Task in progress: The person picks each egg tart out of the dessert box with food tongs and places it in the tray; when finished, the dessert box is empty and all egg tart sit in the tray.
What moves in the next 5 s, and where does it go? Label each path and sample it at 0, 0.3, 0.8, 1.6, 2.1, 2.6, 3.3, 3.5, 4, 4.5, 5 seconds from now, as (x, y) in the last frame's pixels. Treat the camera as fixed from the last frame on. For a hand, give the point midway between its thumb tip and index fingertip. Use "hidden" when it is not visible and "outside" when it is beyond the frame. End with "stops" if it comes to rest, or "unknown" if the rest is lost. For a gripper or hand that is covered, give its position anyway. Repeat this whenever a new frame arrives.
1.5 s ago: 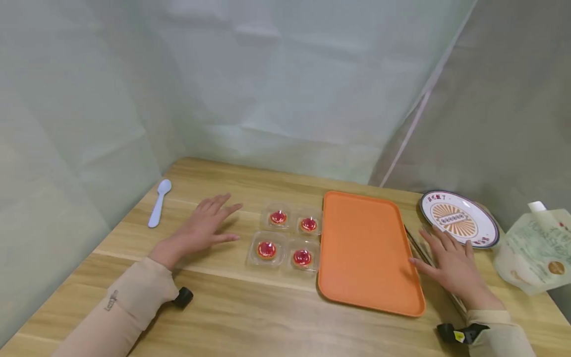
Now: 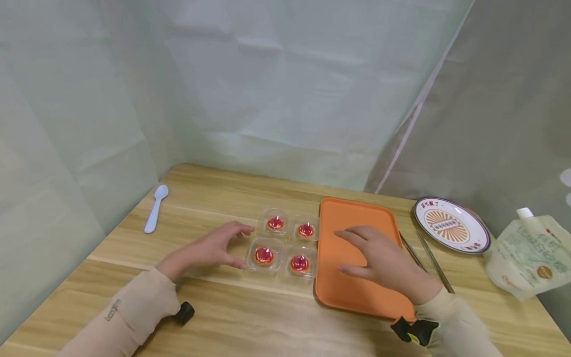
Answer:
clear plastic dessert box lid: (264, 255) (264, 255) (264, 255) (264, 253) (263, 254) (263, 253) (267, 248) (269, 248) (272, 253) (276, 256) (273, 267)
left hand: (241, 249) (243, 254) (244, 254) (244, 255) (244, 255) (244, 255) (246, 246) (250, 247) (262, 259) (262, 259) (256, 265)
right hand: (328, 251) (301, 254) (268, 253) (247, 254) (246, 253) (246, 251) (251, 244) (254, 246) (265, 249) (274, 254) (273, 269)

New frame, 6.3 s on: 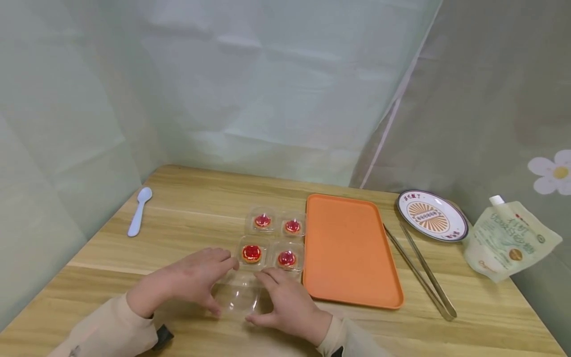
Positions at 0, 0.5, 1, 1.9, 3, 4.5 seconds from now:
left hand: (218, 295) (219, 291) (227, 281) (259, 250) (267, 255) (269, 255)
right hand: (240, 295) (242, 292) (252, 280) (272, 251) (270, 255) (274, 250)

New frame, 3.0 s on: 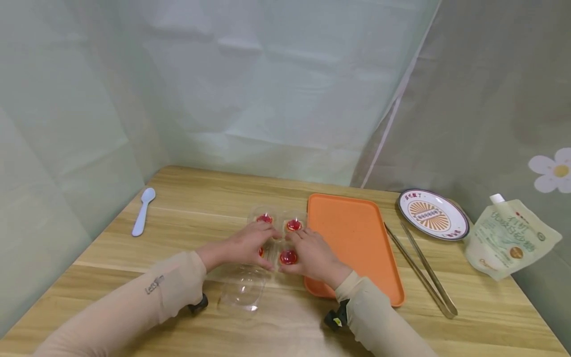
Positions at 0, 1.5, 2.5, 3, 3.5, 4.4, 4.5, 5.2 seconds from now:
clear plastic dessert box lid: (288, 255) (293, 249) (294, 256) (297, 264) (298, 273) (289, 295) (289, 295) (286, 298)
left hand: (269, 253) (271, 254) (281, 259) (283, 266) (281, 273) (271, 292) stops
right hand: (272, 254) (276, 248) (293, 254) (298, 261) (300, 272) (291, 297) (289, 298) (287, 300)

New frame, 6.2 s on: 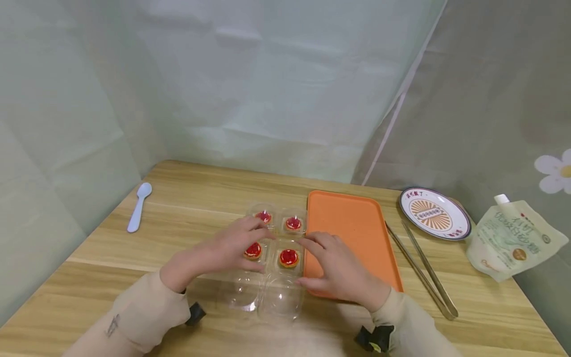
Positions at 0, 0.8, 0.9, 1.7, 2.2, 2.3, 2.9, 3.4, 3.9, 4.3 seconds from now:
clear plastic dessert box lid: (263, 215) (263, 215) (263, 215) (263, 215) (258, 214) (257, 213) (257, 213) (261, 208) (264, 196) (267, 188)
left hand: (260, 255) (242, 214) stops
right hand: (285, 261) (278, 230) (277, 228) (255, 211) (245, 213) (244, 213) (243, 215) (246, 207) (258, 195) (267, 184)

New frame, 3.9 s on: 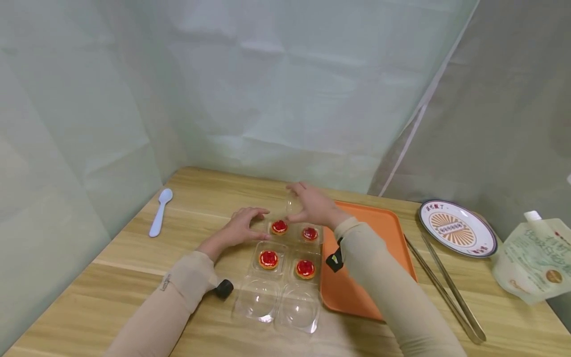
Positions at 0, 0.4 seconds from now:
right hand: (275, 203) (284, 193)

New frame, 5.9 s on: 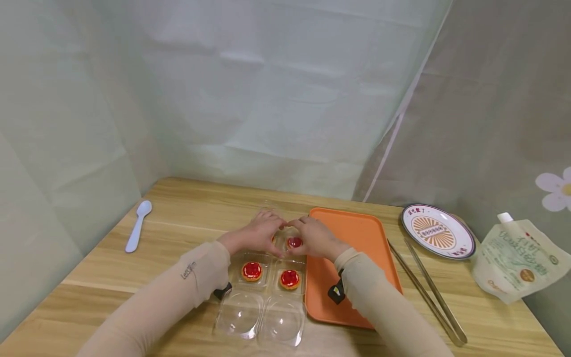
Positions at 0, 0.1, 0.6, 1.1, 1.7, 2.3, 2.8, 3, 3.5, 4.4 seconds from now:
clear plastic dessert box lid: (294, 239) (293, 239) (294, 237) (295, 226) (298, 211) (299, 208) (299, 212) stops
right hand: (277, 239) (277, 239) (278, 236) (285, 227) (293, 210) (294, 207) (292, 212) (292, 214) (293, 218) (291, 213)

